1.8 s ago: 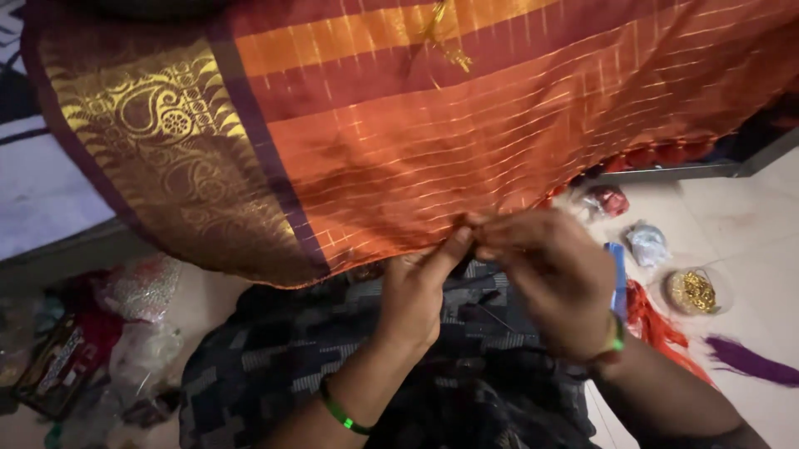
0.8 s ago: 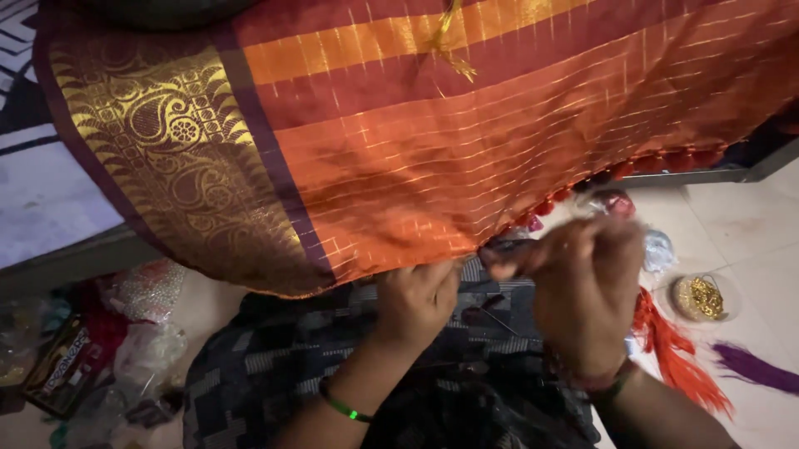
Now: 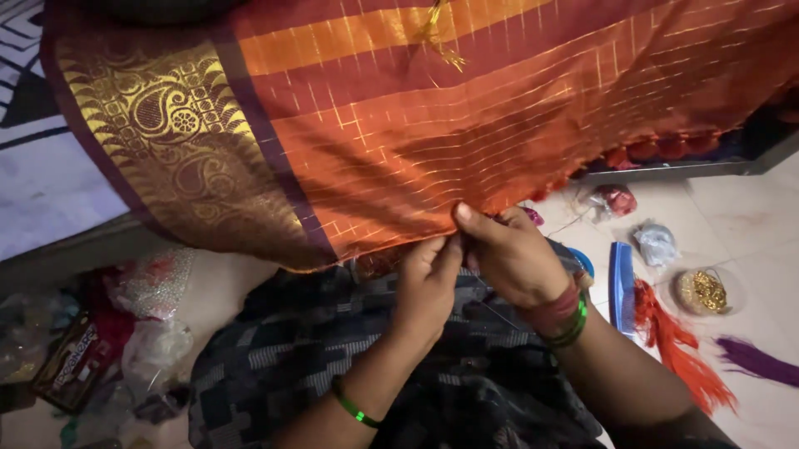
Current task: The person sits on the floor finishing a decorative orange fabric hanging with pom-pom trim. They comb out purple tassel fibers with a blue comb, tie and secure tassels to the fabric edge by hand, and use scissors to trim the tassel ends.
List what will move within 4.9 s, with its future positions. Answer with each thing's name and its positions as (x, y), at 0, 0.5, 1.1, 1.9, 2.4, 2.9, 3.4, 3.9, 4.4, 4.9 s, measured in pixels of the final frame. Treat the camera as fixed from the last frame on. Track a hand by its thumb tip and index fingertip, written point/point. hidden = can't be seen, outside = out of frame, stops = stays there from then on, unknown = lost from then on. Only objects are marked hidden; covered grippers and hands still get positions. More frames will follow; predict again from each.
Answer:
orange sari fabric with gold border: (406, 125) (399, 123) (402, 124) (404, 140) (381, 135) (379, 132) (386, 121) (387, 124) (396, 126) (393, 119)
purple thread tassel: (467, 253) (458, 256) hidden hidden (459, 242) (450, 249) (431, 253) (429, 254) (434, 250) (447, 236)
blue comb: (621, 289) (621, 289) (621, 289) (623, 290) (648, 294) (596, 241) (522, 288) (517, 278) (510, 273) (428, 320)
red-orange thread bundle: (675, 345) (675, 345) (675, 345) (675, 345) (640, 321) (663, 348) stops
left hand: (459, 238)/(471, 244) (463, 219)/(471, 242) (454, 244)/(450, 232) (457, 237)/(459, 222) (457, 222)/(457, 210) (456, 224)/(461, 211) (438, 224)/(448, 218) (438, 226)/(444, 220) (439, 222)/(443, 221) (453, 242)/(464, 245)
right hand: (473, 207)/(453, 215) (475, 247)/(458, 264) (460, 223)/(448, 232) (597, 279)/(616, 270) (641, 296)/(655, 297) (611, 231)/(600, 222) (507, 282)/(484, 268) (494, 282)/(477, 272) (499, 280)/(467, 264) (492, 298)/(487, 291)

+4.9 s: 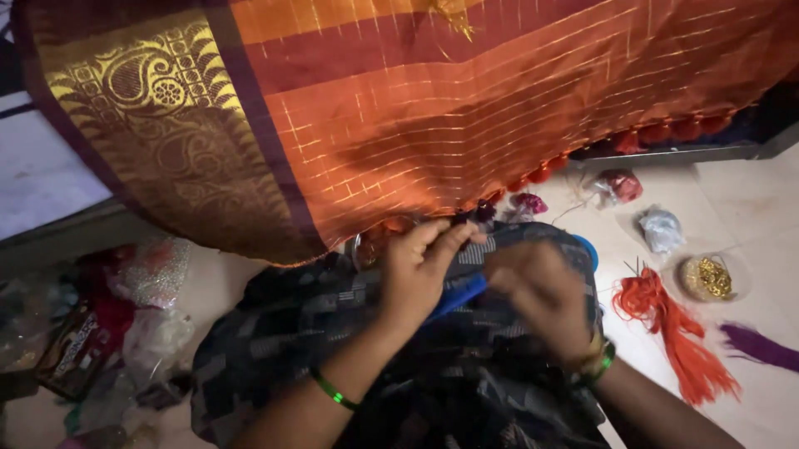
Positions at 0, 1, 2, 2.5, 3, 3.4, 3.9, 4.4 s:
orange sari fabric with gold border: (406, 106) (414, 121) (402, 124) (403, 125) (409, 121) (417, 124) (427, 114) (419, 117)
purple thread tassel: (459, 222) (479, 237) (487, 256) (487, 262) (473, 239) (476, 228) (479, 236) (489, 238)
blue comb: (447, 301) (448, 333) stops
left hand: (466, 228)/(476, 231) (475, 246)/(475, 239) (469, 223)/(472, 213) (461, 246)/(466, 235) (468, 236)/(486, 237) (460, 234)/(470, 228) (475, 242)/(473, 232) (480, 233)/(497, 235)
right hand: (505, 283)/(500, 277) (492, 226)/(475, 206) (520, 296)/(502, 304) (511, 320)/(497, 324) (492, 249)/(474, 221) (477, 232)/(465, 237) (493, 210)/(480, 190) (497, 247)/(483, 246)

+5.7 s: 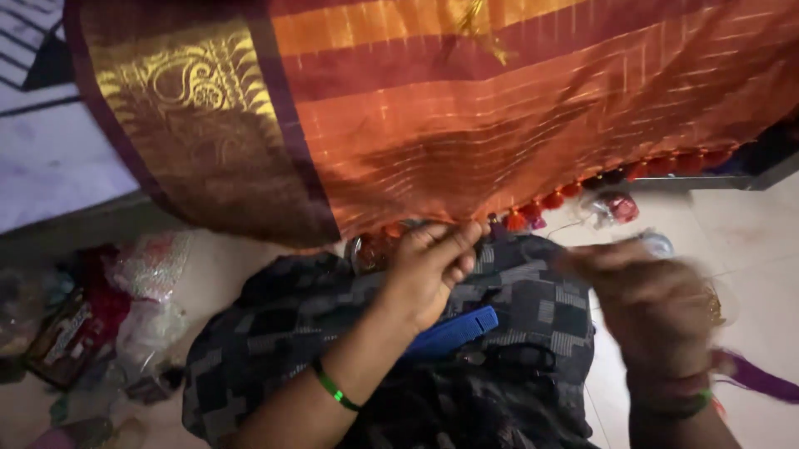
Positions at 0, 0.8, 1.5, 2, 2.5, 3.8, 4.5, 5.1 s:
orange sari fabric with gold border: (437, 115) (445, 110) (447, 111) (441, 114) (440, 108) (420, 121) (426, 117) (446, 102)
purple thread tassel: (481, 239) (482, 242) (484, 244) hidden hidden hidden (466, 243) (458, 243)
left hand: (469, 230)/(482, 235) (474, 238)/(484, 237) (478, 223)/(491, 231) (475, 240)/(480, 240) (452, 248)/(457, 243) (433, 249)/(424, 244) (455, 250)/(454, 241) (438, 239)/(427, 238)
right hand: (617, 309)/(610, 300) (483, 295)/(466, 246) (493, 283)/(490, 263) (533, 247)/(513, 233) (436, 236)/(409, 235) (451, 249)/(426, 247) (501, 251)/(484, 235) (434, 207)/(438, 196)

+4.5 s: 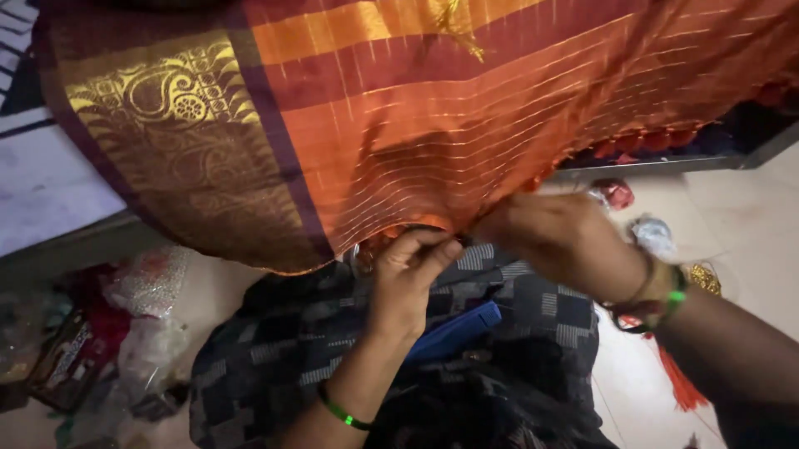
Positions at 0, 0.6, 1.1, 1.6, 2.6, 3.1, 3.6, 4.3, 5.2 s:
orange sari fabric with gold border: (418, 115) (438, 98) (403, 112) (423, 112) (419, 102) (414, 103) (404, 110) (408, 106) (398, 110)
purple thread tassel: (463, 239) (456, 239) (449, 239) (453, 234) (462, 223) (454, 222) (449, 232) (450, 234) (444, 236)
left hand: (453, 247)/(451, 237) (436, 235)/(425, 235) (443, 247)/(440, 236) (438, 246)/(425, 242) (446, 219)/(442, 222) (451, 228)/(442, 225) (433, 221)/(435, 225) (430, 224)/(443, 218) (421, 223)/(419, 221)
right hand: (499, 245)/(482, 230) (430, 203)/(434, 193) (479, 241)/(462, 223) (413, 214)/(406, 211) (473, 217)/(464, 215) (469, 218)/(461, 216) (464, 224)/(458, 220) (468, 227)/(465, 222) (464, 232)/(463, 217)

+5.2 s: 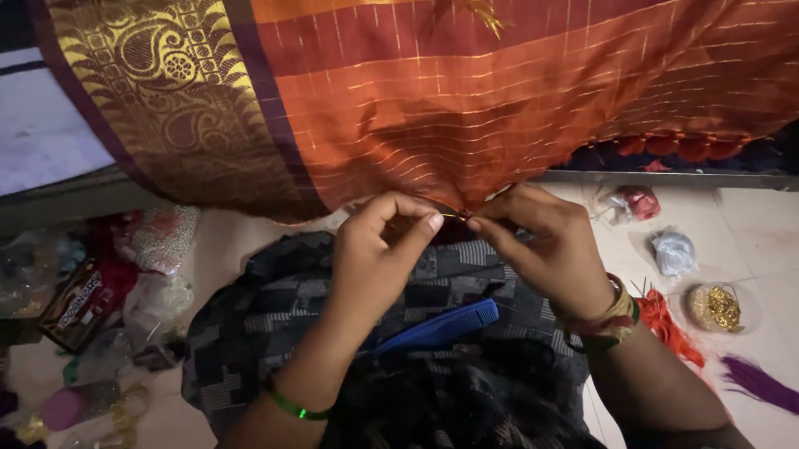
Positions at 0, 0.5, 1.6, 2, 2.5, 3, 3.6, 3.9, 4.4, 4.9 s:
orange sari fabric with gold border: (418, 97) (412, 100) (430, 100) (427, 100) (435, 105) (421, 104) (422, 94) (424, 92) (415, 93) (442, 82)
purple thread tassel: (457, 232) (454, 223) hidden hidden hidden (472, 227) (484, 234) (499, 225) stops
gold thread piece: (453, 217) (462, 217) (478, 237) (478, 233) (479, 229) (480, 226) (481, 236) (491, 234) (507, 231) (510, 236)
left hand: (434, 217)/(432, 214) (435, 228)/(431, 229) (469, 246)/(466, 244) (467, 240)/(461, 242) (475, 259)/(476, 250) (485, 262)/(481, 246) (463, 243)/(464, 228) (462, 217)/(453, 220) (489, 237)/(483, 226) (479, 227)/(472, 223)
right hand: (478, 228)/(478, 213) (490, 230)/(486, 214) (486, 243)/(484, 207) (484, 239)/(474, 217) (507, 224)/(503, 215) (494, 241)/(492, 231) (511, 243)/(499, 227) (521, 243)/(490, 228) (508, 257)/(504, 240) (494, 230)/(508, 191)

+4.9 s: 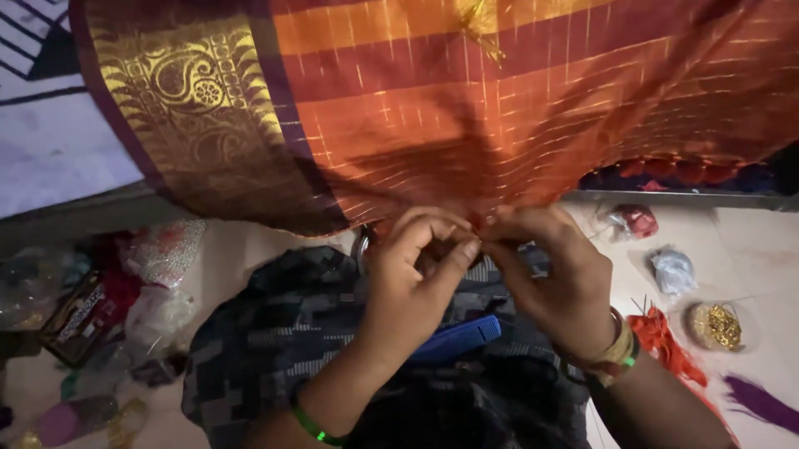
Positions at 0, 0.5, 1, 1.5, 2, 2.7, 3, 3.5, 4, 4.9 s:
purple thread tassel: (491, 245) (491, 245) (491, 245) (491, 245) (491, 245) (491, 245) (465, 225) (464, 236) (460, 237) (479, 224)
black-handled scissors: hidden hidden hidden hidden hidden (528, 383) (576, 398) (576, 327) (595, 327) (640, 275)
gold thread piece: (505, 254) (508, 259) (511, 265) (498, 251) (485, 244) (467, 239) (466, 229) (462, 240) hidden hidden
left hand: (474, 246)/(468, 242) (481, 257)/(473, 248) (491, 268)/(485, 264) (473, 255)/(468, 258) (469, 259)/(462, 257) (466, 258)/(457, 253) (464, 240)/(459, 244) (447, 251)/(443, 256) (447, 218)/(441, 205) (482, 228)/(488, 227)
right hand: (489, 249)/(500, 212) (499, 251)/(496, 232) (526, 269)/(525, 237) (528, 255)/(536, 250) (509, 260)/(513, 254) (551, 420)/(528, 386) (619, 442)/(596, 401) (631, 406)/(613, 374) (639, 391)/(638, 368) (666, 360)/(691, 302)

